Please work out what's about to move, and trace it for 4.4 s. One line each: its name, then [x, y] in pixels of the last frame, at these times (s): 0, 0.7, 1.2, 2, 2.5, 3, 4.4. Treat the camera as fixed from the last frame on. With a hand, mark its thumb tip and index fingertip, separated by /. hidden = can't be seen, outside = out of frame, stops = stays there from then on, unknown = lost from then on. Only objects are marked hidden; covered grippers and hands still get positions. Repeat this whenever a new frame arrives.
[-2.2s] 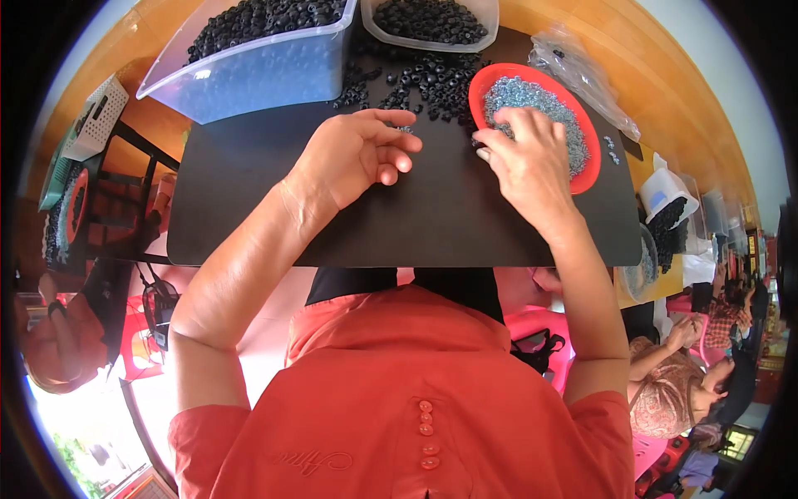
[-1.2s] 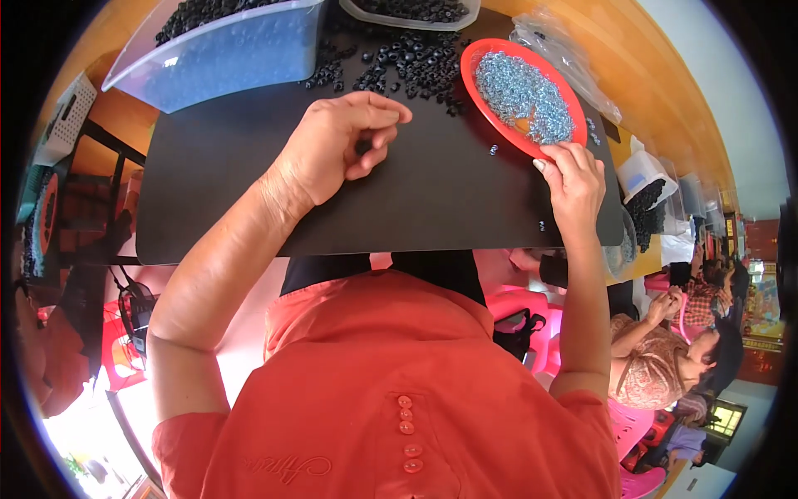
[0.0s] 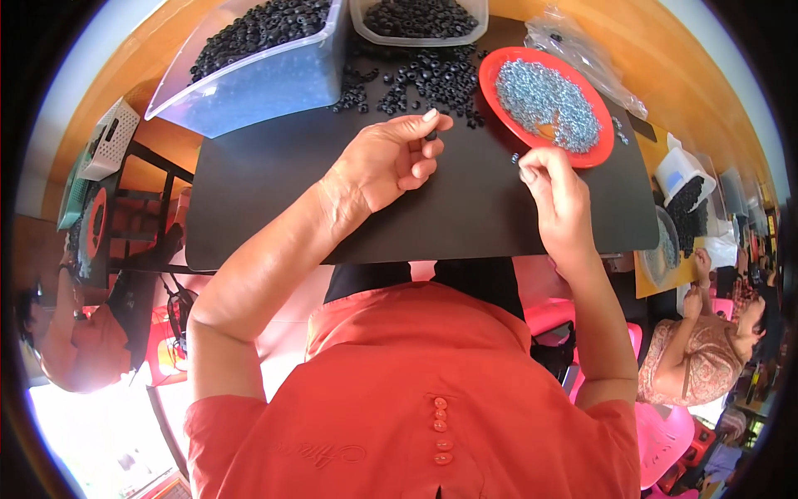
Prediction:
black plastic cord-lock barrel: [431, 133] [422, 106] [426, 110] [435, 114] [441, 121] [481, 195] [425, 101]
left hand: [427, 111]/[446, 130] [405, 92]/[428, 97] [410, 98]/[423, 109] [418, 111]/[436, 110] [425, 117]/[440, 122] [478, 188]/[479, 193] [407, 96]/[421, 101]
right hand: [528, 171]/[528, 168] [442, 94]/[442, 95] [441, 99]/[439, 93] [446, 96]/[444, 90] [444, 108]/[439, 103] [409, 90]/[399, 83] [437, 92]/[427, 88]

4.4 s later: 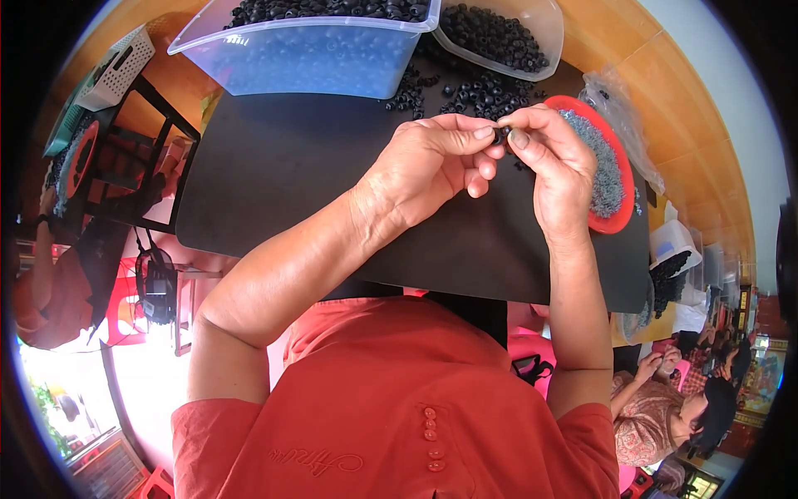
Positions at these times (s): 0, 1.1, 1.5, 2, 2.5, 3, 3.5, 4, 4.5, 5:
small metal spring: hidden hidden hidden hidden hidden hidden hidden hidden [535, 208] [505, 146]
left hand: [483, 125]/[493, 133] [475, 130]/[482, 133] [472, 127]/[474, 124] [480, 132]/[495, 150] [466, 118]/[469, 127] outside [452, 95]/[455, 83] [459, 97]/[456, 82] [494, 141]/[497, 139] [488, 143]/[498, 136]
right hand: [516, 132]/[506, 124] [499, 141]/[500, 130] [484, 150]/[502, 129] [497, 157]/[509, 141] [506, 159]/[521, 123] [558, 220]/[555, 213] [551, 236]/[549, 227] [538, 231]/[541, 228] [545, 214]/[549, 212] [512, 148]/[515, 149]

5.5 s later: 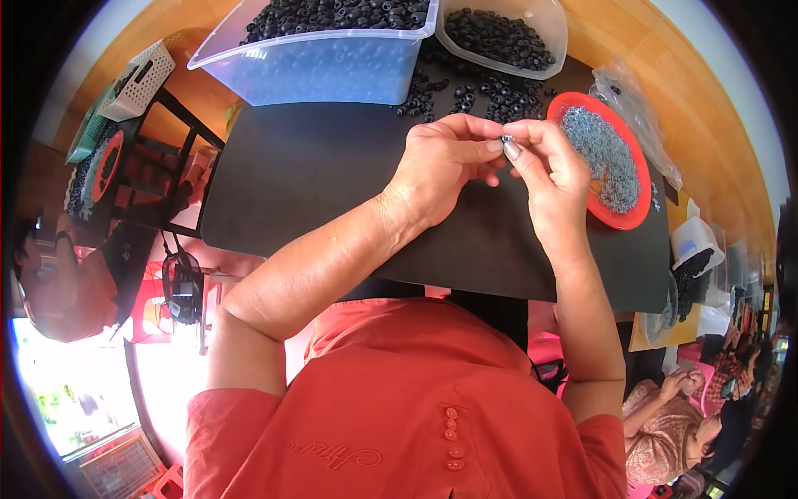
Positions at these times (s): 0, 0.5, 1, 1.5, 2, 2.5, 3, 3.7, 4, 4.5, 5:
black plastic cord-lock barrel: [505, 142] [506, 145] [511, 148] [513, 158] [532, 286] [533, 247] [529, 276] [496, 133] [474, 109] [477, 109] [504, 124]
small black plastic plunger: hidden hidden hidden hidden hidden hidden hidden [518, 142] [517, 135] [513, 124] [510, 113]
left hand: [495, 140]/[502, 134] [502, 148]/[506, 137] [503, 146]/[509, 139] [504, 150]/[511, 151] [526, 295]/[530, 290] [531, 247]/[533, 243] [523, 285]/[527, 280] [487, 132]/[494, 134] [465, 108]/[472, 107] [463, 105]/[470, 103] [494, 122]/[500, 120]
right hand: [511, 146]/[514, 135] [523, 149]/[524, 139] [528, 151]/[528, 139] [528, 157]/[528, 150] [599, 180]/[603, 173] [560, 170]/[561, 161] [468, 135]/[470, 130] [525, 141]/[519, 139] [443, 172]/[445, 166] [462, 156]/[462, 147] [519, 113]/[509, 103]

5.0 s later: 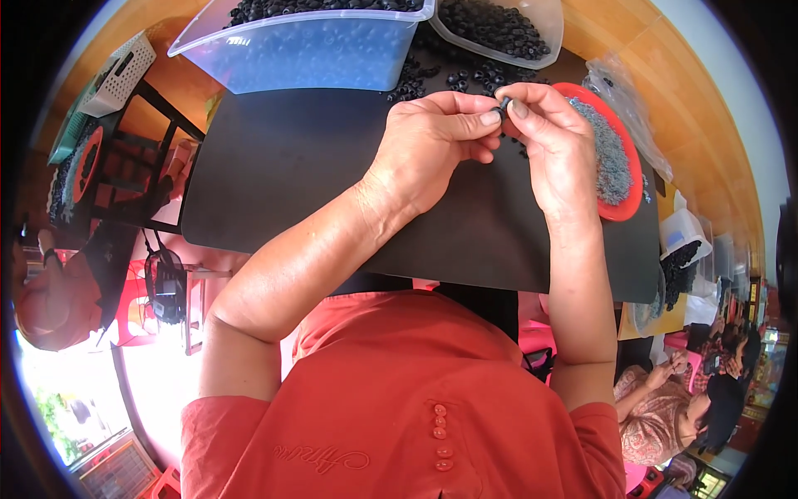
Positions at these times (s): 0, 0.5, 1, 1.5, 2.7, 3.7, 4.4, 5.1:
black plastic cord-lock barrel: [500, 114] [501, 118] [500, 120] [514, 123] hidden hidden hidden hidden
left hand: [490, 111]/[496, 109] [493, 116]/[496, 113] [486, 119]/[491, 119] [482, 101]/[501, 126] [471, 137]/[472, 132] [480, 105]/[479, 101] [487, 114]/[486, 104] [484, 114]/[481, 110]
right hand: [516, 103]/[505, 91] [512, 115]/[508, 105] [503, 135]/[507, 110] [506, 132]/[519, 119] [569, 94]/[581, 88] [491, 123]/[488, 121] [503, 111]/[498, 116] [501, 108]/[491, 121]

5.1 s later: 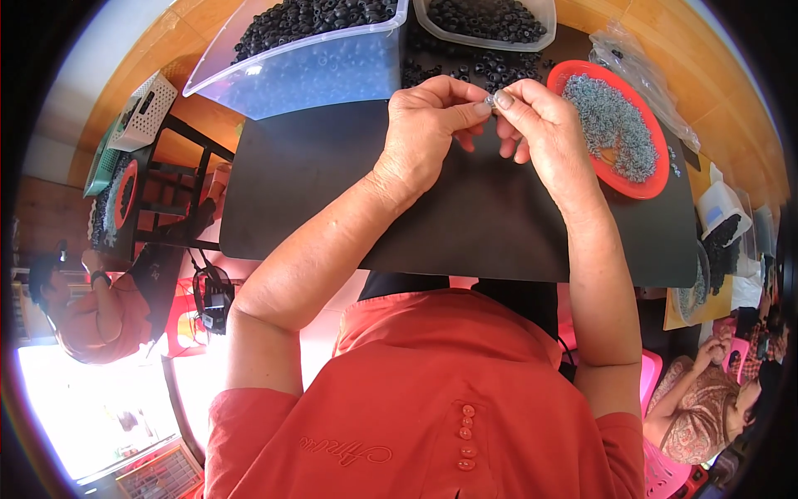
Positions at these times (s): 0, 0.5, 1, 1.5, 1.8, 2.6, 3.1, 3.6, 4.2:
tangled clump of metal springs: [491, 101] [490, 100] [492, 107] [498, 110] [498, 106] hidden hidden hidden [452, 115]
left hand: [485, 104]/[483, 101] [480, 101]/[481, 96] [481, 105]/[481, 100] [481, 103]/[485, 102] [481, 102]/[483, 101] [467, 101]/[466, 102] [469, 98]/[468, 101] [448, 84]/[447, 87] [427, 58]/[427, 56]
right hand: [499, 95]/[494, 111] [500, 99]/[495, 100] [500, 101]/[495, 103] [500, 103]/[495, 97] [503, 104]/[494, 97] [521, 133]/[524, 126] [570, 103]/[562, 96] [492, 133]/[486, 117] [466, 109]/[461, 102]

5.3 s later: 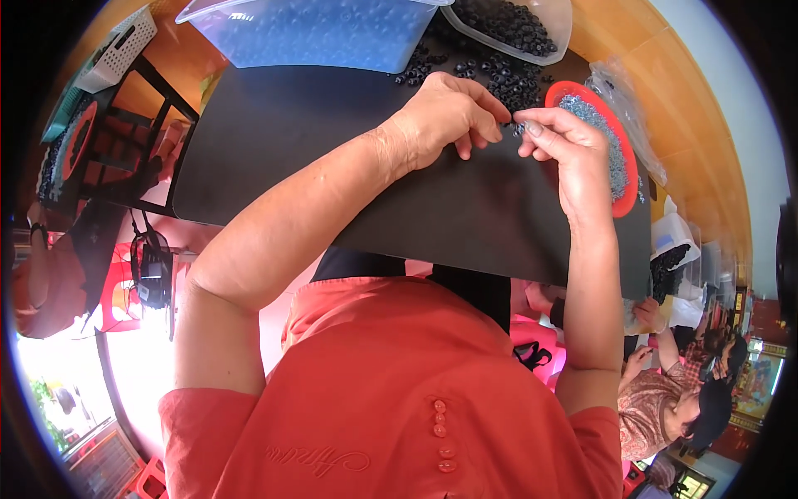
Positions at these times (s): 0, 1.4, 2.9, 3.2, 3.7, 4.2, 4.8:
left hand: [494, 131]/[500, 121] [507, 121]/[501, 130] [498, 110]/[497, 122] stops
right hand: [530, 126]/[520, 117] [519, 129]/[521, 118] [509, 129]/[509, 120] [507, 132]/[511, 124] [512, 129]/[511, 125] [519, 123]/[513, 113] [517, 125]/[512, 120]

